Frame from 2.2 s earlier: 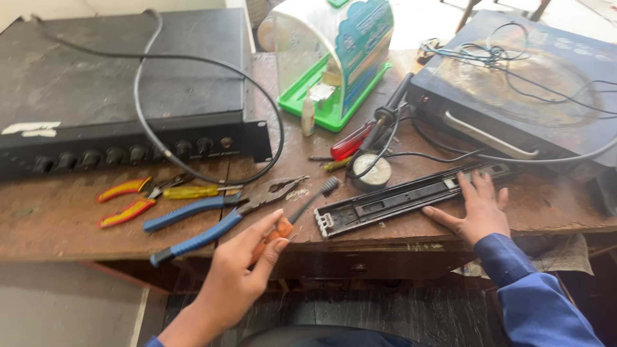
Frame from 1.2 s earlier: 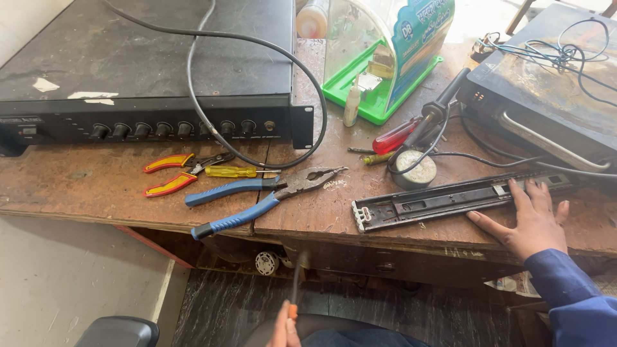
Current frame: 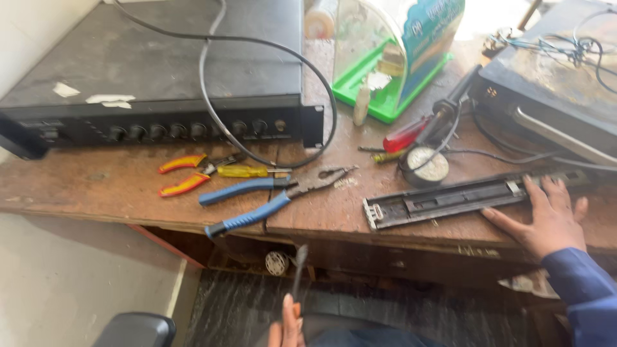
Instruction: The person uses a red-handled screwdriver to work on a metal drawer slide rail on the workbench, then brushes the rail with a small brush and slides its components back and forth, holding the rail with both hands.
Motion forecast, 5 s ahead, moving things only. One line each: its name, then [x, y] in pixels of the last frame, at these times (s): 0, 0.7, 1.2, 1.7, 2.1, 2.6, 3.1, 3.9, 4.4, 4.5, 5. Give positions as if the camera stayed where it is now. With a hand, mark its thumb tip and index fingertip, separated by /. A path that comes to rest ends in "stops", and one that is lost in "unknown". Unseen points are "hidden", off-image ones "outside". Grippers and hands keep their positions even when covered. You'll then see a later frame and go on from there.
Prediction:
small brush with orange handle: [296, 299] [271, 271] [283, 285] [283, 275] [277, 279] [266, 276] [265, 277] [265, 244] [293, 248] [328, 240] [363, 236]
left hand: [298, 312]/[290, 288] [280, 293]/[264, 272] [288, 297]/[276, 272] [263, 298]/[284, 280] [267, 305]/[266, 282] [267, 300]/[258, 279] [265, 302]/[257, 280] [263, 261]/[256, 239] [290, 274]/[283, 245] [322, 264]/[319, 233] [355, 256]/[359, 226]

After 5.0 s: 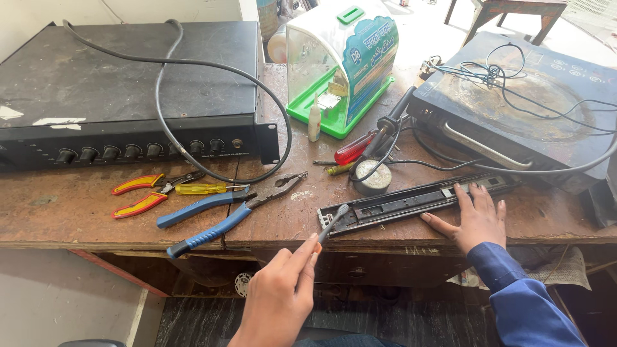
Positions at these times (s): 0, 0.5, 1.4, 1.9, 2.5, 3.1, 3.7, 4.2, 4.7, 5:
small brush with orange handle: [319, 242] [323, 247] [422, 202] [408, 210] [407, 211] [406, 211] [410, 222] [404, 229] [399, 228] [397, 230]
left hand: [313, 261]/[316, 233] [316, 267]/[320, 238] [411, 222]/[432, 196] [394, 239]/[414, 207] [453, 218]/[470, 191] [389, 235]/[412, 205] [375, 255]/[412, 235] [369, 260]/[413, 245] [366, 260]/[408, 243] [361, 264]/[401, 240]

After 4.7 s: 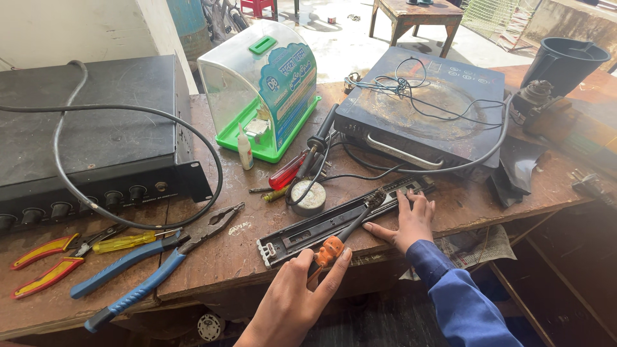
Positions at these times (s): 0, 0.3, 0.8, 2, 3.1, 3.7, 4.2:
small brush with orange handle: [340, 240] [338, 242] [362, 254] [359, 255] [258, 198] [243, 197] [252, 206]
left hand: [315, 278]/[348, 254] [312, 282]/[344, 251] [328, 283]/[335, 269] [334, 290]/[347, 271] [249, 233]/[252, 187] [242, 226]/[236, 194] [306, 205]/[326, 194]
right hand: [366, 228]/[401, 189] [371, 228]/[392, 193] [407, 226]/[395, 217] [395, 238]/[396, 231] [383, 232]/[403, 192] [385, 216]/[405, 192] [388, 215]/[404, 191]

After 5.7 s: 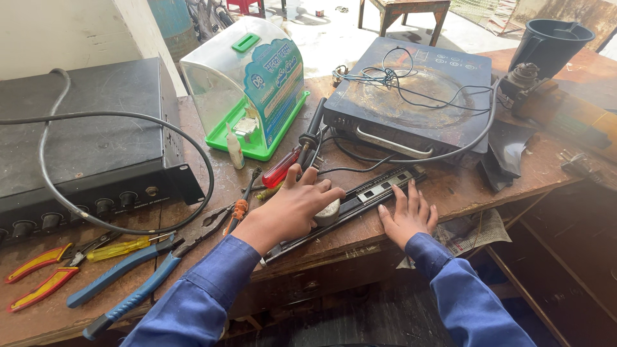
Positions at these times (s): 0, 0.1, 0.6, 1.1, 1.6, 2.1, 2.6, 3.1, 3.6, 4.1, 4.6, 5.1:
black metal drawer slide rail: [342, 209] [342, 209] [342, 209] [342, 209] [342, 209] [342, 209] [342, 209] [342, 209] [342, 209] [341, 207] [366, 212] [369, 214]
round metal cup with whitish base: [327, 211] [326, 210] [326, 204] [326, 202] [300, 205] [270, 199] [342, 173] [342, 176] [342, 179] [336, 176] [336, 176] [345, 175]
left hand: [304, 221]/[341, 196] [311, 226]/[342, 193] [347, 223]/[325, 180] [343, 211]/[322, 184] [288, 187]/[287, 186] [260, 177]/[262, 185] [354, 171]/[337, 172] [349, 163]/[337, 179] [354, 165]/[329, 156] [328, 233]/[314, 204] [348, 239]/[340, 211] [330, 183]/[340, 157]

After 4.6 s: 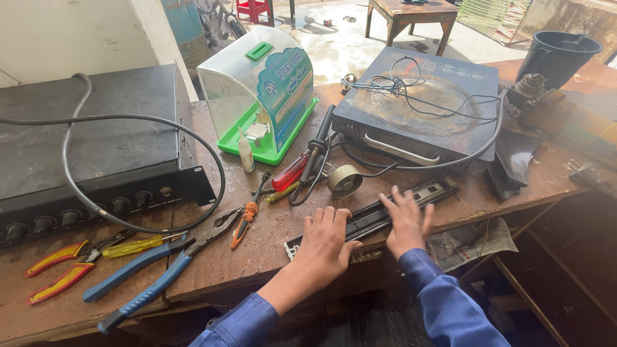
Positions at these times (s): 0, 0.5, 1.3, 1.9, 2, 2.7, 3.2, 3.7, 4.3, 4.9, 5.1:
black metal drawer slide rail: [373, 218] [376, 220] [375, 219] [377, 214] [377, 210] [362, 182] [363, 185] [361, 190] [360, 196] [356, 203] [357, 203]
round metal cup with whitish base: [344, 181] [353, 181] [349, 199] [343, 200] [343, 200] [343, 200] [344, 207] [355, 213] [359, 217] stops
left hand: [355, 245]/[347, 216] [337, 189]/[348, 163] [339, 198]/[339, 185] [319, 246]/[334, 214] [317, 237]/[332, 206] [294, 190]/[310, 163] [299, 197]/[307, 176] [296, 202]/[304, 181] [292, 211]/[306, 181] [284, 222]/[300, 193] [285, 225]/[299, 194]
right hand: [402, 225]/[385, 195] [397, 227]/[377, 200] [399, 228]/[379, 201] [403, 225]/[421, 186] [401, 219]/[439, 190] [368, 218]/[370, 186] [334, 219]/[369, 186] [339, 219]/[375, 201] [341, 220]/[382, 211] [347, 223]/[382, 218] [347, 224]/[382, 218]

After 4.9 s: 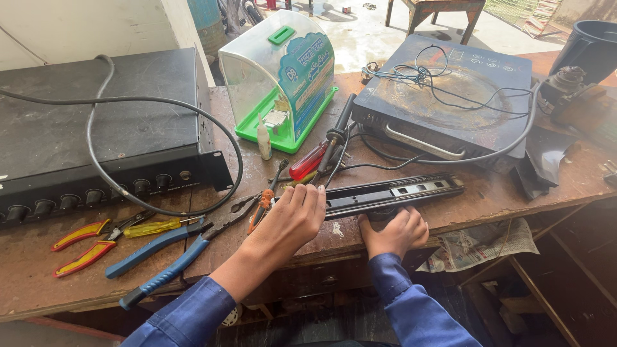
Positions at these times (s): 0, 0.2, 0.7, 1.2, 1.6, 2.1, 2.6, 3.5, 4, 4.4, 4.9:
black metal drawer slide rail: [373, 197] [374, 197] [378, 198] [374, 200] [369, 202] [361, 204] [349, 206] [351, 204] [353, 201] [346, 199] [346, 202]
round metal cup with whitish base: [382, 215] [381, 215] [383, 216] [380, 215] [352, 217] stops
left hand: [300, 213]/[317, 184] [301, 215]/[316, 185] [299, 226]/[314, 192] [314, 244]/[301, 203] [301, 238]/[271, 196] [283, 233]/[258, 197] [246, 220]/[221, 198] [236, 214]/[226, 203] [229, 216]/[224, 201] [242, 219]/[229, 200] [247, 219]/[240, 203]
right hand: [361, 216]/[398, 212] [361, 217]/[397, 213] [360, 218]/[398, 212] [394, 222]/[405, 214] [467, 190]/[452, 190] [465, 188]/[451, 193] [460, 184]/[443, 192] [466, 201]/[455, 190] [462, 199]/[455, 188] [452, 202]/[457, 196] [453, 203]/[459, 196]

